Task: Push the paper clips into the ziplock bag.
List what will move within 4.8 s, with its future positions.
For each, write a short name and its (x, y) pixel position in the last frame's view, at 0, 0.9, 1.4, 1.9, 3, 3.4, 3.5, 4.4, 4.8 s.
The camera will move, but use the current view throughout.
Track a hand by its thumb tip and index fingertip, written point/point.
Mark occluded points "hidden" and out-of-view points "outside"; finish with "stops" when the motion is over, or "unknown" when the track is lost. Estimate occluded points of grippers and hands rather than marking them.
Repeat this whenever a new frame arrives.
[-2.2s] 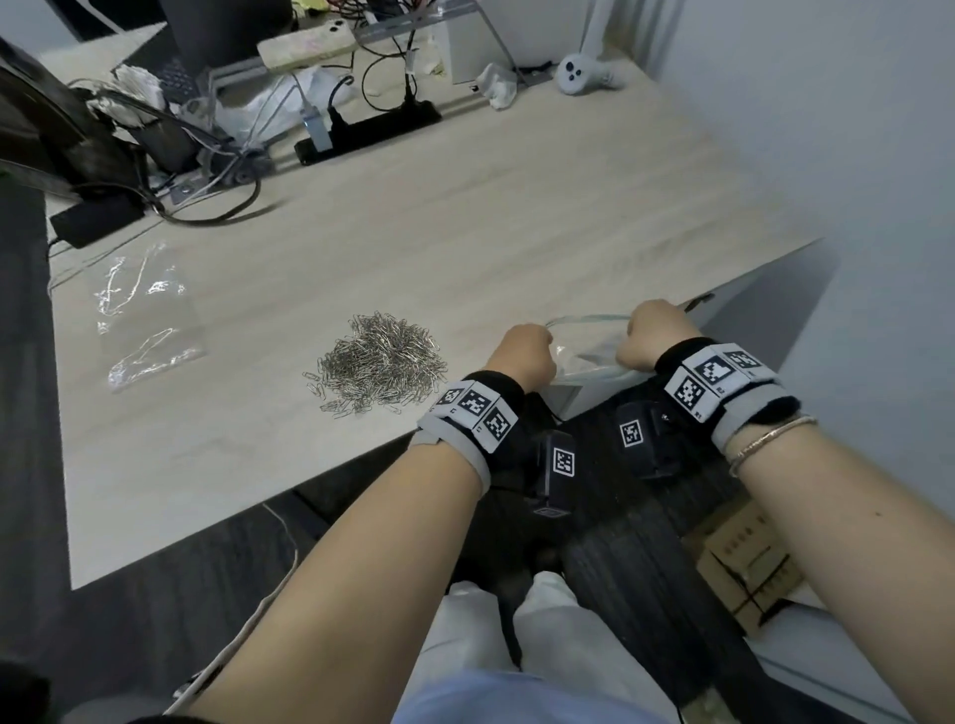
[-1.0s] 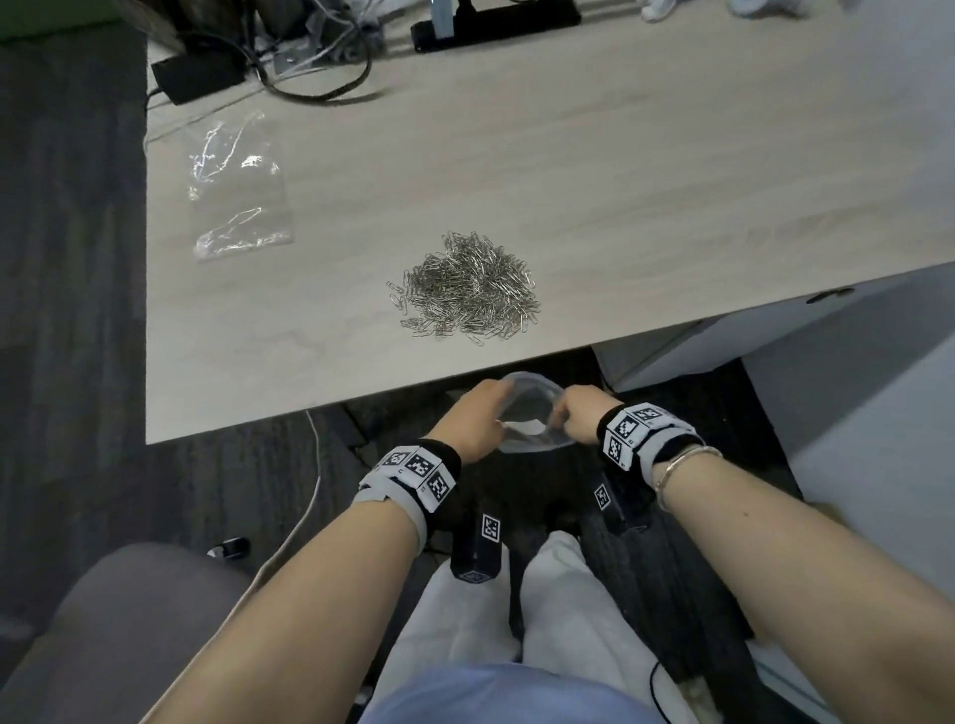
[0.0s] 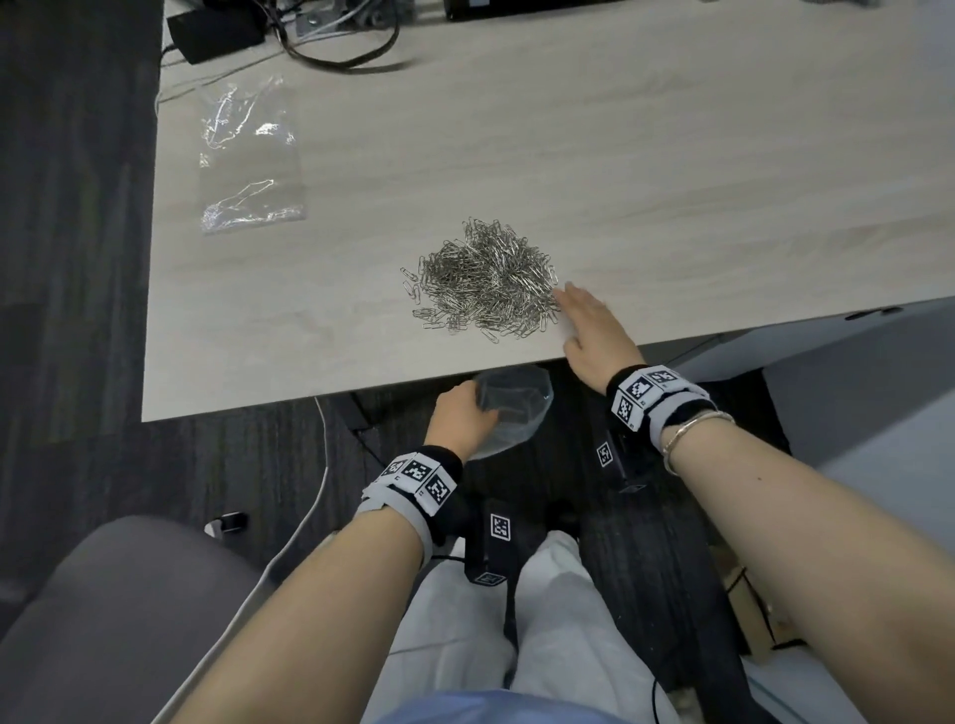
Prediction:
clear ziplock bag: (513, 406) (511, 394) (494, 394) (486, 396) (461, 397) (459, 398) (455, 399) (449, 402) (438, 401)
left hand: (493, 406)/(490, 396) (508, 391)/(484, 379) (509, 394)/(491, 381) (486, 398)/(467, 381) (475, 400)/(455, 383) (460, 407)/(418, 382) (460, 407)/(414, 383) (460, 405)/(410, 382) (455, 402)/(437, 385)
right hand: (577, 338)/(559, 288) (534, 343)/(521, 299) (526, 400)/(496, 357) (513, 366)/(492, 317) (494, 405)/(461, 368) (483, 361)/(461, 314) (473, 367)/(451, 326) (446, 362)/(418, 322) (466, 405)/(429, 380)

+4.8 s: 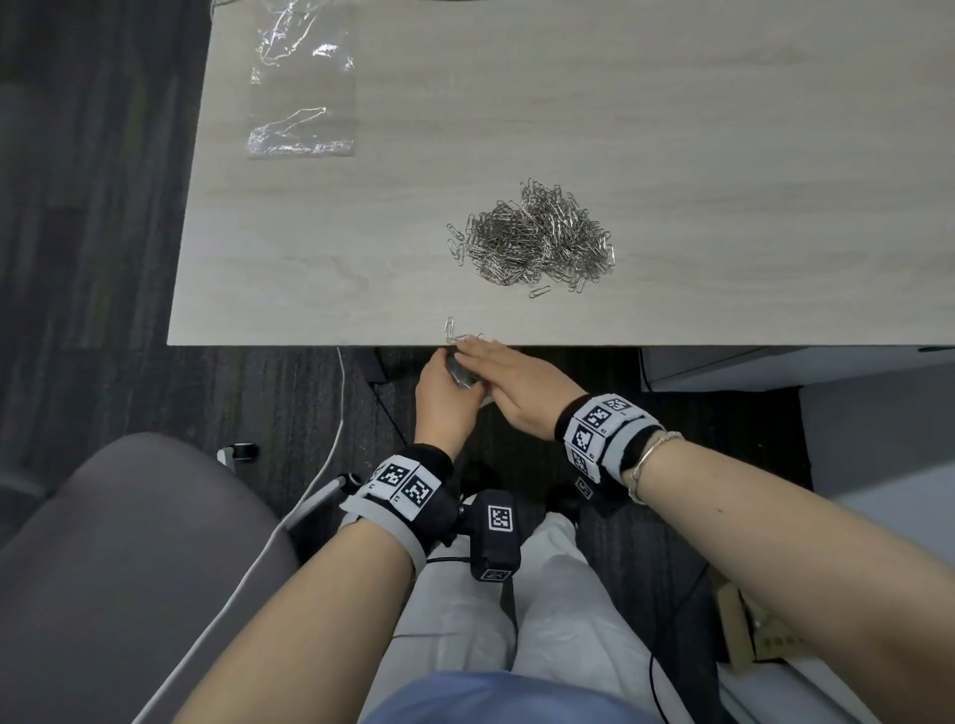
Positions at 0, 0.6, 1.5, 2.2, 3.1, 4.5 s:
clear ziplock bag: (466, 372) (457, 375) (568, 403) (558, 370) (548, 364) (529, 366)
left hand: (483, 376)/(467, 354) (474, 376)/(446, 349) (589, 423)/(561, 449) (568, 404)/(559, 415) (562, 383)/(566, 378) (532, 389)/(541, 382)
right hand: (495, 381)/(460, 349) (483, 378)/(446, 346) (600, 408)/(591, 412) (620, 294)/(600, 252) (587, 334)/(564, 288) (563, 311)/(548, 265)

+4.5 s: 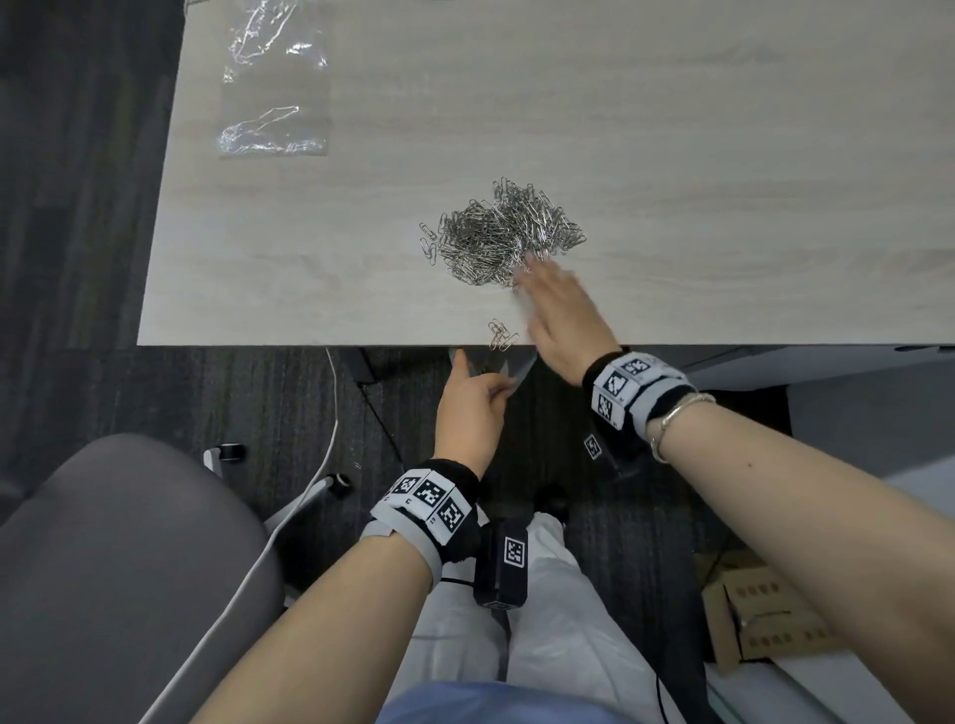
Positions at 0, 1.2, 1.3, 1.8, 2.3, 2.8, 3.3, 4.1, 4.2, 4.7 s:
clear ziplock bag: (500, 366) (496, 363) (497, 363) (528, 368) (526, 364) (512, 365) (501, 366) stops
pile of silver paper clips: (501, 236) (476, 273) (478, 273) (482, 275) (483, 275) (478, 275) (477, 273) stops
left hand: (503, 389)/(512, 381) (503, 391)/(510, 382) (501, 390)/(509, 382) (536, 394)/(542, 385) (542, 389)/(549, 385) (528, 387)/(533, 381) (509, 392)/(517, 383) (508, 391)/(514, 384) (510, 392)/(516, 385) (518, 388)/(523, 385)
right hand: (533, 311)/(518, 265) (532, 257)/(546, 217) (546, 263)/(559, 224) (575, 322)/(564, 274) (567, 378)/(535, 335) (556, 375)/(531, 324) (552, 341)/(530, 293) (538, 368)/(510, 327) (550, 349)/(521, 301) (550, 377)/(501, 338)

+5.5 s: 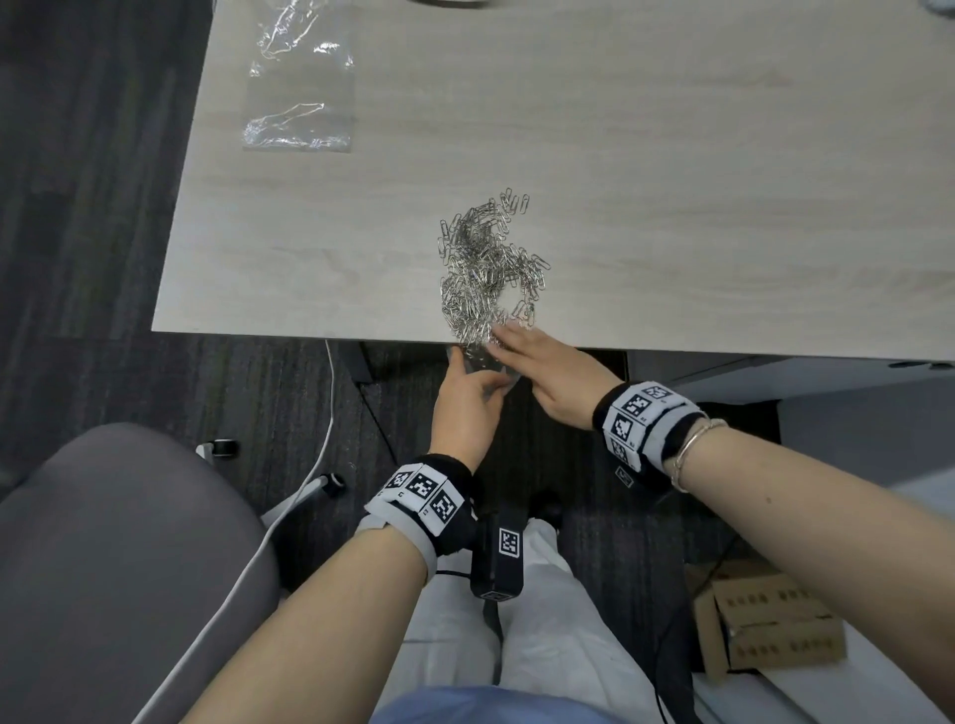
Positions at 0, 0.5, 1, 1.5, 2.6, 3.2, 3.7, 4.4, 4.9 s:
clear ziplock bag: (486, 361) (493, 364) (480, 363) (467, 365) (469, 366) (470, 364) (463, 365) stops
left hand: (505, 383)/(512, 381) (500, 390)/(509, 383) (500, 386)/(509, 383) (485, 383)/(489, 376) (481, 393)/(488, 383) (489, 389)/(496, 380) (477, 391)/(484, 382) stops
right hand: (539, 377)/(490, 338) (564, 345)/(534, 291) (532, 386)/(488, 342) (502, 361)/(467, 314) (512, 365)/(468, 318) (509, 378)/(477, 331) (502, 341)/(478, 291) (493, 353)/(462, 302) (493, 355)/(455, 314)

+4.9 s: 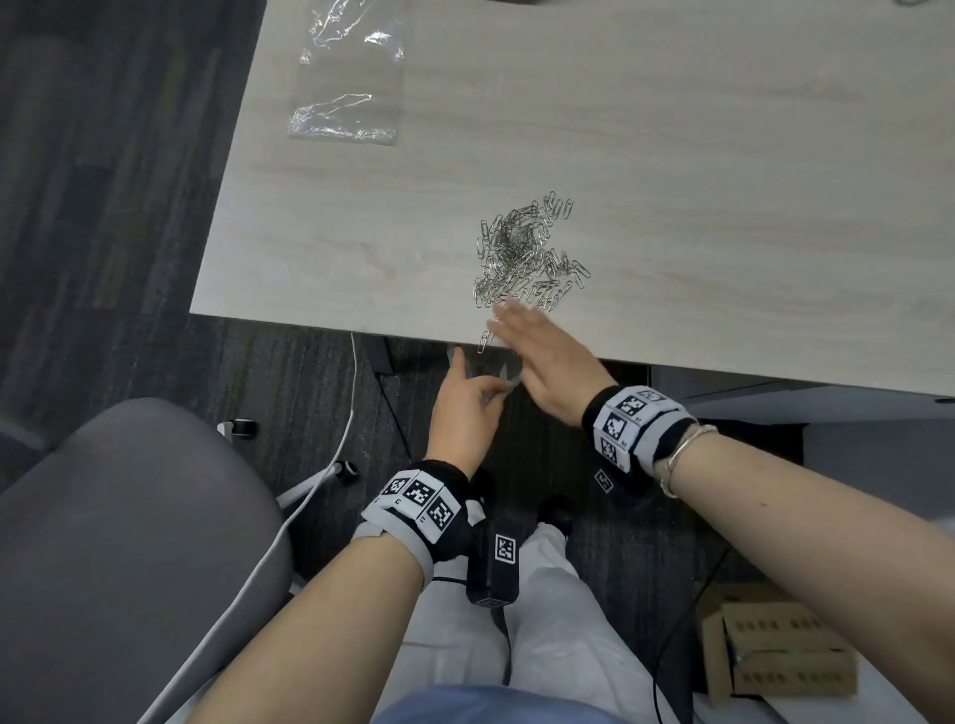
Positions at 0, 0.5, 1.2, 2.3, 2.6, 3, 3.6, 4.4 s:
clear ziplock bag: (491, 366) (494, 366) (496, 363) (526, 370) (522, 367) (510, 366) (497, 366) (484, 365)
pile of silver paper clips: (527, 257) (517, 261) (491, 302) (501, 307) (503, 306) (500, 305) (496, 305) (491, 303)
left hand: (503, 392)/(510, 385) (500, 387)/(506, 380) (504, 383)/(508, 377) (538, 393)/(545, 385) (536, 397)/(544, 389) (527, 392)/(533, 386) (510, 393)/(516, 385) (504, 389)/(509, 384)
right hand: (527, 362)/(491, 318) (535, 218)/(545, 182) (507, 289)/(497, 250) (566, 384)/(545, 332) (568, 379)/(541, 334) (553, 373)/(535, 322) (547, 345)/(534, 293) (528, 361)/(500, 314)

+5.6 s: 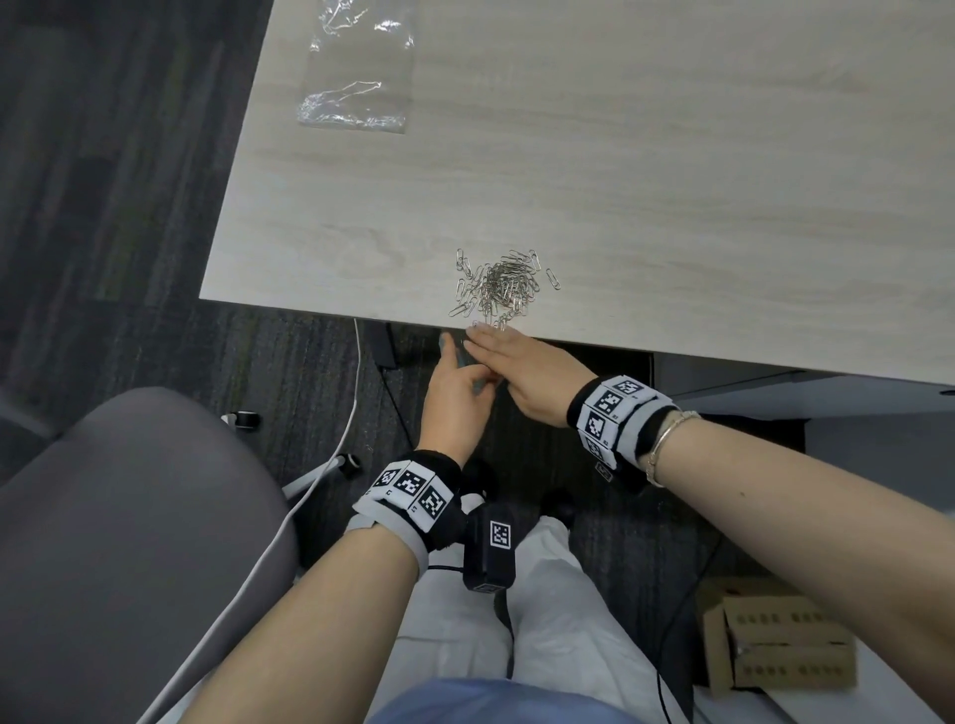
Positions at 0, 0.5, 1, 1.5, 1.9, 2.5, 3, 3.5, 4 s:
clear ziplock bag: (469, 355) (470, 348) (453, 351) (488, 352) (484, 353) (460, 351) (463, 350) (477, 355) (479, 352)
pile of silver paper clips: (501, 287) (478, 293) (508, 281) (503, 288) (501, 286) (502, 279) (510, 271) (516, 271) (487, 309)
right hand: (511, 374)/(469, 336) (475, 286)/(458, 246) (487, 362)/(446, 331) (532, 359)/(506, 309) (535, 366)/(500, 325) (500, 371)/(467, 325) (485, 329)/(465, 284) (519, 344)/(484, 303) (499, 315)/(480, 280)

